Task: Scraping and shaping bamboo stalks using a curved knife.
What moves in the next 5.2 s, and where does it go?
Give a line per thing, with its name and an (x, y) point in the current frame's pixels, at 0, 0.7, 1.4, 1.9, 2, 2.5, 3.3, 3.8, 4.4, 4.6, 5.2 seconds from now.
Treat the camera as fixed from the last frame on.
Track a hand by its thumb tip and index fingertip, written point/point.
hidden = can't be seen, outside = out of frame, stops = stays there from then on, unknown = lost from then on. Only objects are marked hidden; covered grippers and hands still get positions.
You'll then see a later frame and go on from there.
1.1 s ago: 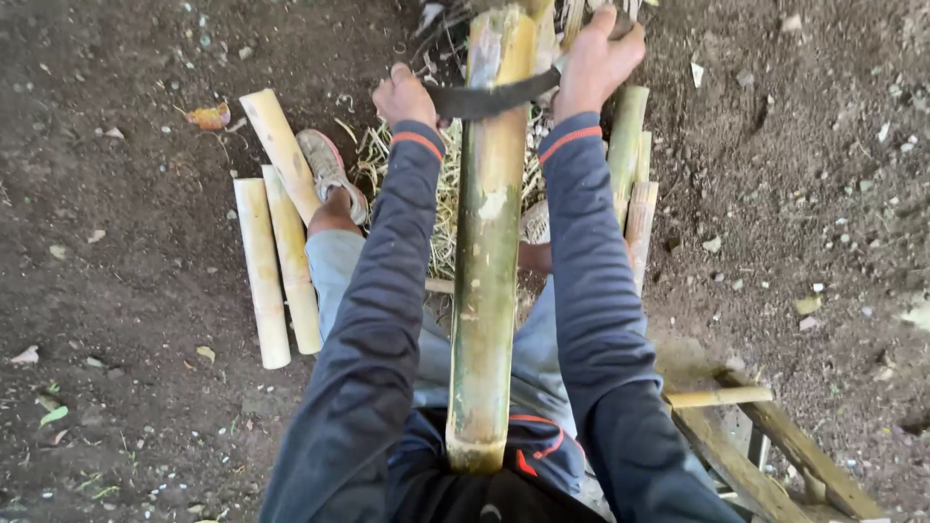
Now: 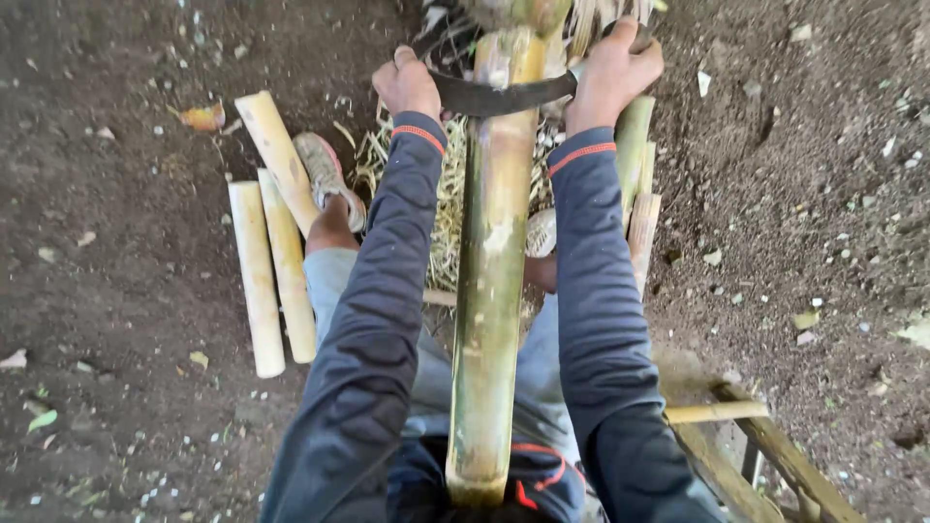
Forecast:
thick green bamboo stalk: (493, 264) (490, 278) (491, 283) (488, 286) (485, 288) (489, 300) (488, 323) (484, 325) (477, 282) stops
curved knife: (509, 99) (505, 140) (516, 57) (512, 118) (513, 105) (523, 92) (563, 255) (558, 263) (490, 227) (478, 224) (487, 237)
left hand: (396, 40)/(412, 58) (392, 81)/(411, 107) (400, 25)/(407, 43) (397, 63)/(424, 86) (397, 44)/(417, 66) (408, 32)/(415, 49) (487, 332)/(504, 324) (493, 327)/(493, 309) (400, 167)/(404, 183) (383, 165)/(390, 178) (393, 176)/(408, 196)
right hand: (628, 24)/(621, 39) (620, 64)/(614, 80) outside/(628, 3) (620, 43)/(616, 53) (623, 30)/(621, 42) (629, 29)/(623, 43) (638, 242)/(626, 244) (651, 248)/(638, 249) (583, 171)/(570, 175) (571, 167)/(561, 174) (582, 177)/(570, 182)

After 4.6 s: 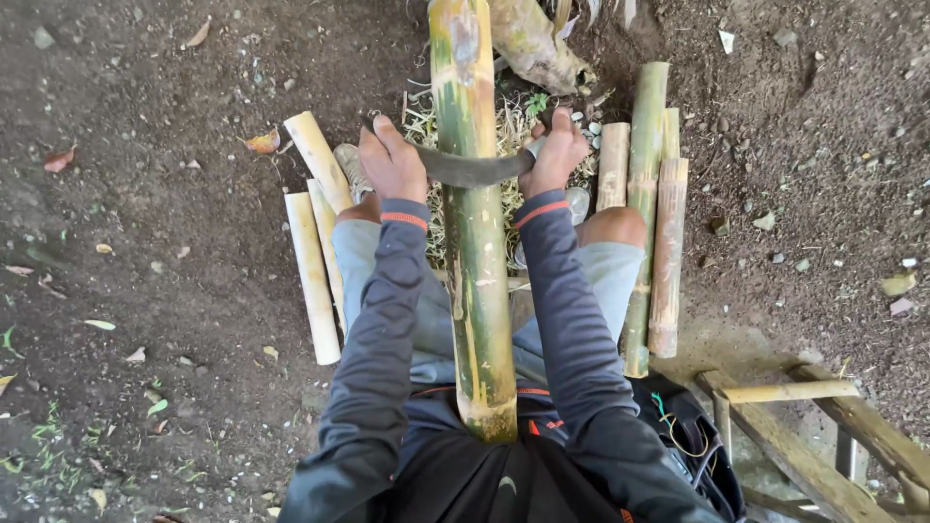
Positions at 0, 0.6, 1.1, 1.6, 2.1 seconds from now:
curved knife: (477, 171) (484, 181) (488, 133) (485, 115) (488, 113)
left hand: (378, 118)/(389, 135) (387, 128)/(406, 149) (385, 78)/(410, 107) (385, 57)/(400, 84) (386, 62)/(409, 88)
right hand: (565, 106)/(556, 115) (573, 111)/(562, 119) (577, 66)/(561, 76) (579, 51)/(566, 63) (583, 41)/(573, 57)

